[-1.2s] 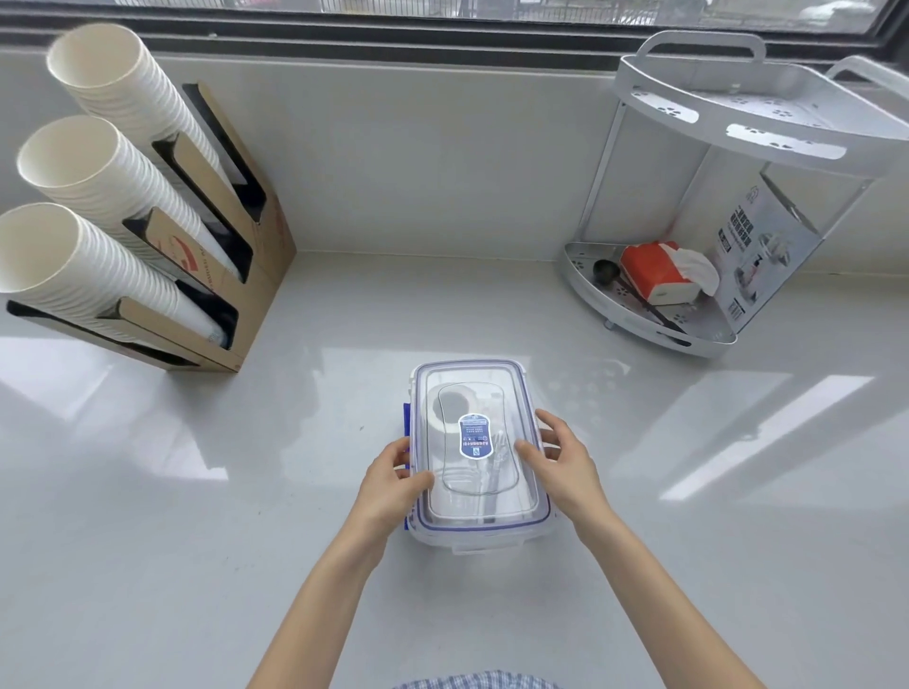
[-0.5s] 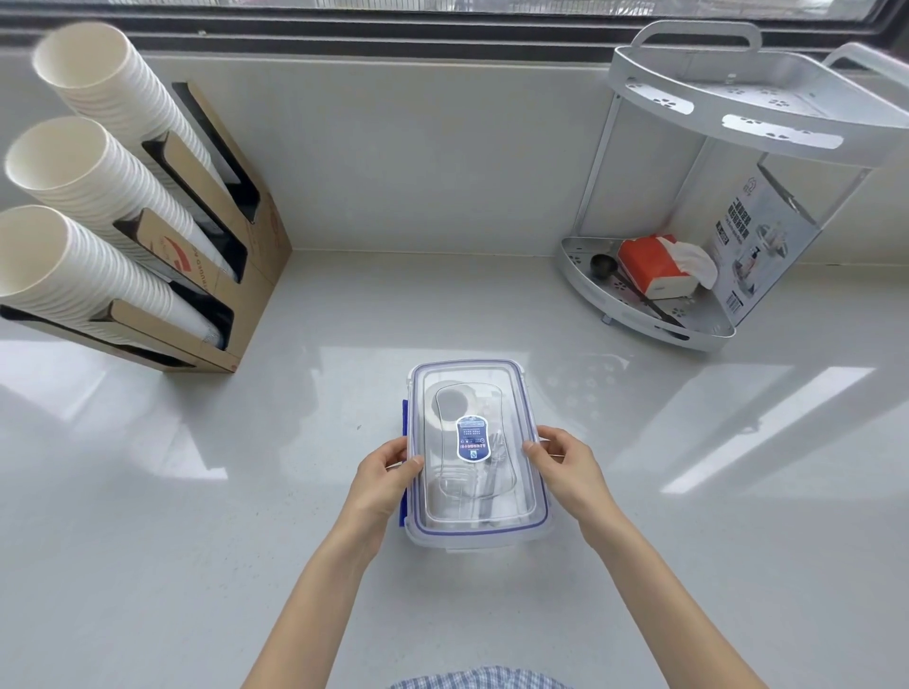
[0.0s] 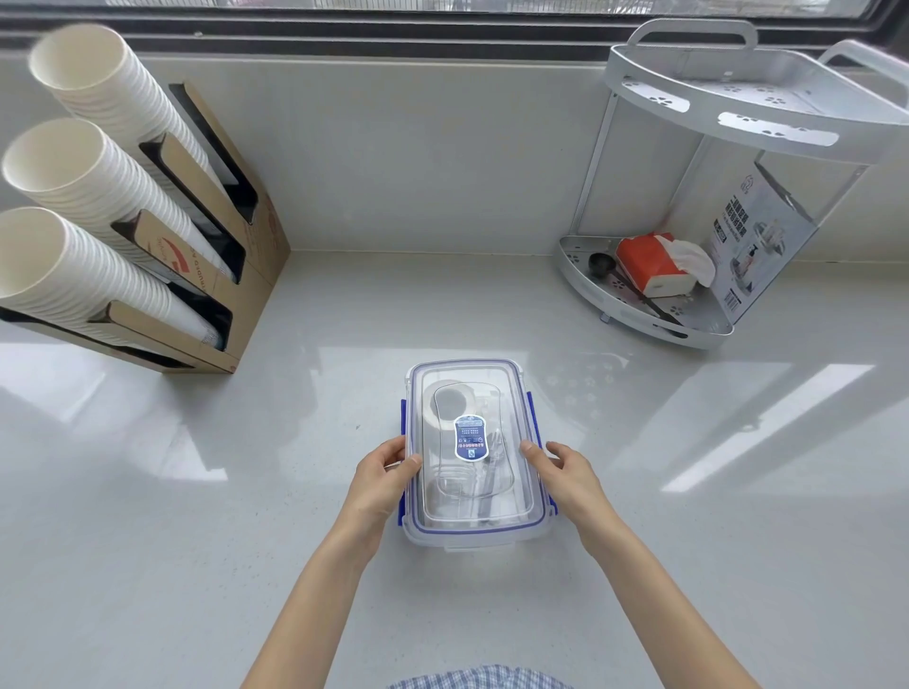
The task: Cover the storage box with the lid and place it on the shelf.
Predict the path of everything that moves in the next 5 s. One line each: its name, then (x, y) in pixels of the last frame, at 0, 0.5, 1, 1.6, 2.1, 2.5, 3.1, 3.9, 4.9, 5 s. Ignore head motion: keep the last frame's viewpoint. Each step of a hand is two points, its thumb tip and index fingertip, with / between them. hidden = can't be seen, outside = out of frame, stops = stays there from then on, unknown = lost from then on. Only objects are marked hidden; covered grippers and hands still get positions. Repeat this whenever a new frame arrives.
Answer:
clear plastic storage box with blue-latched lid: (473, 452) (472, 452) (471, 451) (469, 451) (469, 449) (470, 445) (472, 442) (478, 463) (582, 282) (614, 244)
left hand: (416, 457)/(426, 440) (416, 456)/(424, 439) (418, 456)/(424, 439) (419, 453)/(396, 444) (419, 448)/(424, 424) (426, 439)/(416, 414) (430, 438)/(412, 413) (429, 471)/(416, 436) (534, 282)/(489, 248) (559, 251)/(512, 219)
right hand: (524, 441)/(544, 439) (519, 439)/(532, 424) (525, 434)/(535, 417) (524, 436)/(539, 415) (524, 437)/(541, 415) (524, 436)/(542, 415) (521, 437)/(538, 414) (529, 474)/(531, 470) (666, 266)/(648, 287) (699, 229)/(676, 249)

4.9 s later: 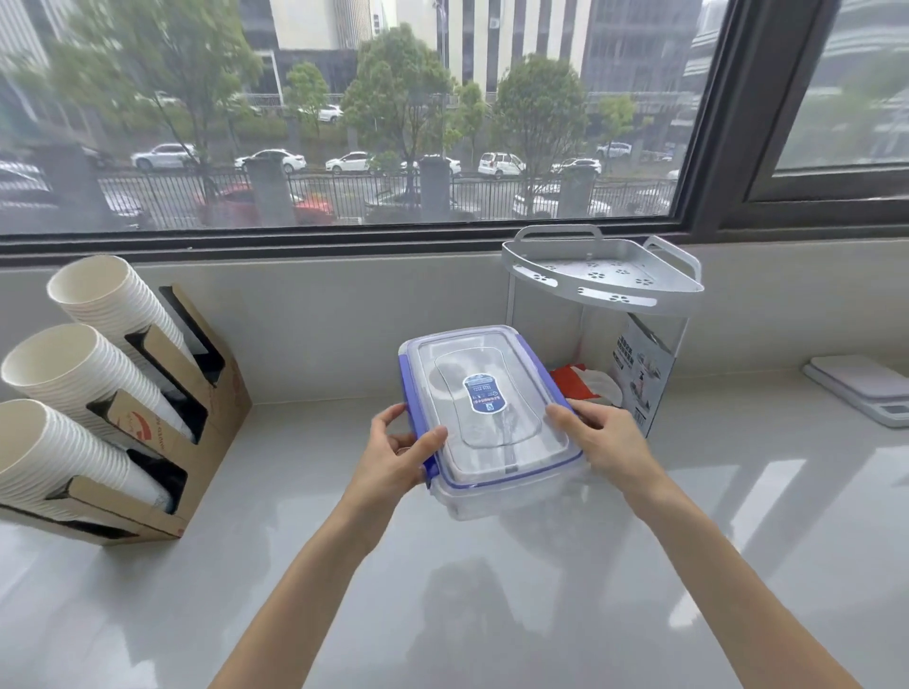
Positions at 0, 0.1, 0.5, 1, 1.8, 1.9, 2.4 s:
clear plastic storage box with blue-latched lid: (489, 418) (507, 388) (561, 290) (611, 211) (611, 217) (609, 221) (608, 236)
left hand: (448, 422)/(416, 396) (463, 397)/(431, 373) (515, 290)/(476, 275) (583, 210)/(542, 202) (593, 222)/(568, 215) (596, 227)/(578, 222) (590, 243)/(587, 242)
right hand: (548, 400)/(540, 417) (563, 373)/(553, 387) (626, 261)/(613, 271) (675, 169)/(661, 190) (657, 184)/(654, 197) (655, 192)/(652, 203) (652, 204)/(650, 212)

